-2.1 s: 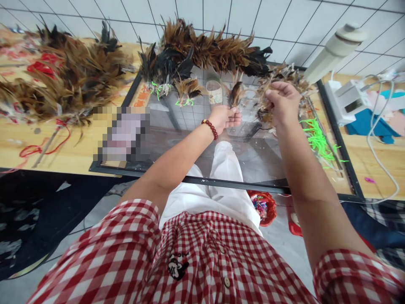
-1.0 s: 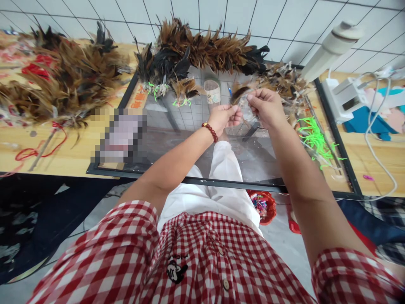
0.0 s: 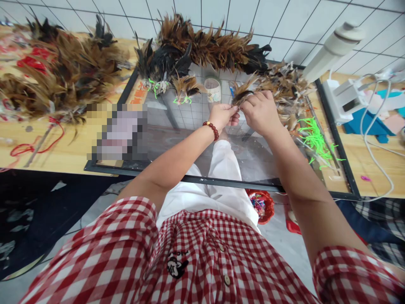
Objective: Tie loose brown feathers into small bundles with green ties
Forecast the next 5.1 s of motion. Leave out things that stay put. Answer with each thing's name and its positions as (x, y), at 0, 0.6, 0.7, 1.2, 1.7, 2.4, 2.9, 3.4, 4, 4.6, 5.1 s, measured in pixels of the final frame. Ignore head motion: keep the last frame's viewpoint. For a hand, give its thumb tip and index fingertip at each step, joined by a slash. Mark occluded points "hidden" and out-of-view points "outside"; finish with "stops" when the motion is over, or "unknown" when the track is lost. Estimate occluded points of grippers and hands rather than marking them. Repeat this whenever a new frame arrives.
small bunch of brown feathers: (242, 94) (220, 82) (218, 82) (232, 86) (243, 96) (250, 97) (253, 100) (250, 99) (255, 93) (231, 101) (231, 110)
left hand: (240, 106)/(238, 112) (228, 96)/(229, 100) (227, 96)/(228, 100) (236, 102)/(233, 106) (242, 111)/(237, 116) (243, 112)/(246, 119) (244, 115)/(241, 118) (248, 113)/(241, 121) (246, 97)/(243, 90) (235, 83)/(235, 92) (240, 91)/(238, 100)
right hand: (240, 108)/(238, 111) (243, 106)/(237, 107) (243, 106)/(239, 109) (240, 106)/(236, 102) (250, 95)/(254, 89) (239, 105)/(246, 110) (239, 107)/(245, 108) (236, 108)/(246, 109) (238, 89)/(240, 97) (235, 96)/(236, 97) (237, 103)/(230, 85)

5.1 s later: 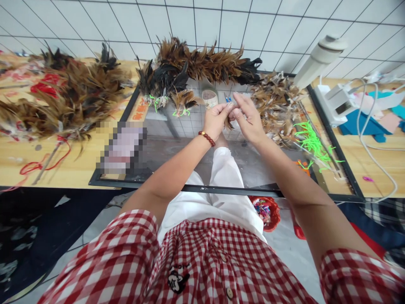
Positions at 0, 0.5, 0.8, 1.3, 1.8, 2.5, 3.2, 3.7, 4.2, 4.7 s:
small bunch of brown feathers: (228, 119) (231, 125) (232, 127) (221, 119) (222, 123) (228, 122) (227, 120) (227, 121) (225, 126) (228, 124)
left hand: (235, 102)/(234, 110) (245, 105)/(237, 117) (248, 108)/(239, 120) (228, 94)/(228, 105) (229, 99)/(228, 108) (230, 102)/(233, 105) (226, 100)/(229, 106) (228, 101)/(228, 110) (228, 101)/(228, 110) (231, 104)/(233, 107)
right hand: (233, 113)/(226, 97) (237, 104)/(233, 109) (233, 103)/(238, 112) (260, 113)/(256, 115) (252, 100)/(255, 107) (232, 107)/(239, 110) (254, 120)/(251, 119) (251, 107)/(253, 109) (241, 126)/(240, 127) (231, 105)/(240, 110)

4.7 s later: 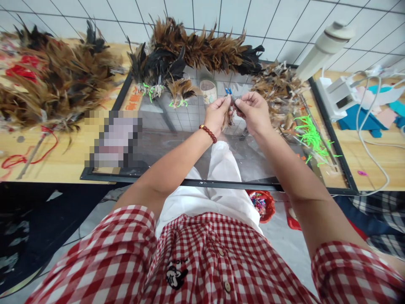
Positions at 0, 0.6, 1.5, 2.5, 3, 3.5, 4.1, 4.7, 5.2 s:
small bunch of brown feathers: (228, 117) (224, 108) (229, 110) (231, 120) (226, 120) (223, 117) (226, 119) (230, 122) (230, 124)
left hand: (231, 94)/(233, 98) (220, 87)/(225, 90) (231, 92)/(232, 98) (245, 99)/(240, 108) (236, 96)/(234, 106) (227, 90)/(227, 100) (232, 99)/(231, 106) (241, 103)/(238, 111) (240, 105)/(238, 112)
right hand: (231, 96)/(240, 101) (237, 99)/(244, 99) (232, 98)/(233, 107) (240, 100)/(240, 105) (241, 113)/(244, 111) (240, 139)/(244, 133) (227, 113)/(231, 113) (235, 101)/(236, 106) (261, 123)/(264, 125)

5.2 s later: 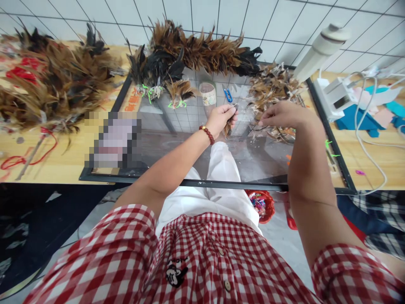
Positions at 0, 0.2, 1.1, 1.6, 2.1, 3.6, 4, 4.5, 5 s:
small bunch of brown feathers: (228, 124) (226, 123) (228, 115) (231, 118) (229, 123) stops
left hand: (237, 106)/(236, 113) (234, 105)/(234, 111) (229, 99)/(232, 102) (236, 98)/(235, 105) (238, 104)/(238, 109) (236, 102)/(235, 109) (243, 107)/(239, 114) (236, 103)/(235, 110) (233, 102)/(234, 107)
right hand: (259, 123)/(262, 126) (248, 131)/(253, 130) (235, 97)/(236, 100) (237, 95)/(239, 103) (240, 94)/(239, 97) (234, 106)/(230, 100) (236, 105)/(236, 109) (255, 117)/(258, 116) (241, 117)/(246, 117)

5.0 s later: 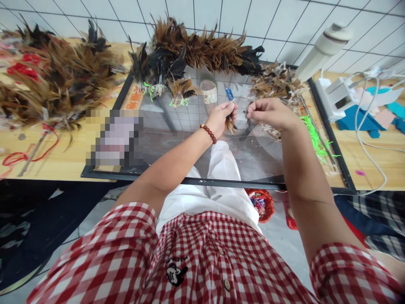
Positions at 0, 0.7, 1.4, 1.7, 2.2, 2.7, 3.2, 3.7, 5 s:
small bunch of brown feathers: (230, 122) (230, 122) (234, 125) (233, 123) (230, 110) (227, 113) (229, 113) (234, 119) (235, 120)
left hand: (236, 101)/(237, 106) (237, 104)/(236, 110) (250, 111)/(245, 119) (242, 104)/(240, 111) (228, 94)/(231, 99) (223, 98)/(229, 97) (226, 99)/(229, 99) (240, 100)/(239, 106) (243, 103)/(242, 107)
right hand: (243, 116)/(248, 117) (236, 106)/(239, 108) (237, 113)/(245, 112) (248, 111)/(247, 107) (227, 120)/(234, 114) (225, 117)/(230, 112) (256, 106)/(256, 100) (248, 115)/(251, 116) (252, 98)/(258, 94)

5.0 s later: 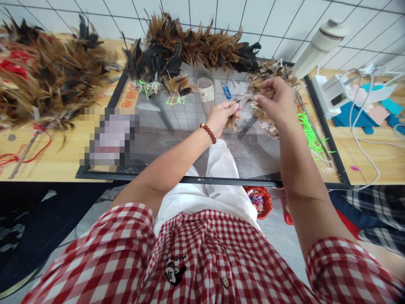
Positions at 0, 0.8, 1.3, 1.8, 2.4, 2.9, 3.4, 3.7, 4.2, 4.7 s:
small bunch of brown feathers: (232, 118) (229, 118) (228, 118) (233, 115) (227, 115) (230, 117) (232, 120) (230, 119) (230, 113) (227, 110)
left hand: (240, 101)/(239, 105) (232, 100)/(233, 102) (232, 99)/(232, 104) (233, 101)/(237, 98) (228, 93)/(231, 95) (233, 97)/(234, 101) (238, 103)/(238, 106) (234, 100)/(235, 103) (230, 95)/(233, 97) (222, 90)/(227, 91)
right hand: (249, 96)/(255, 91) (260, 100)/(259, 105) unknown

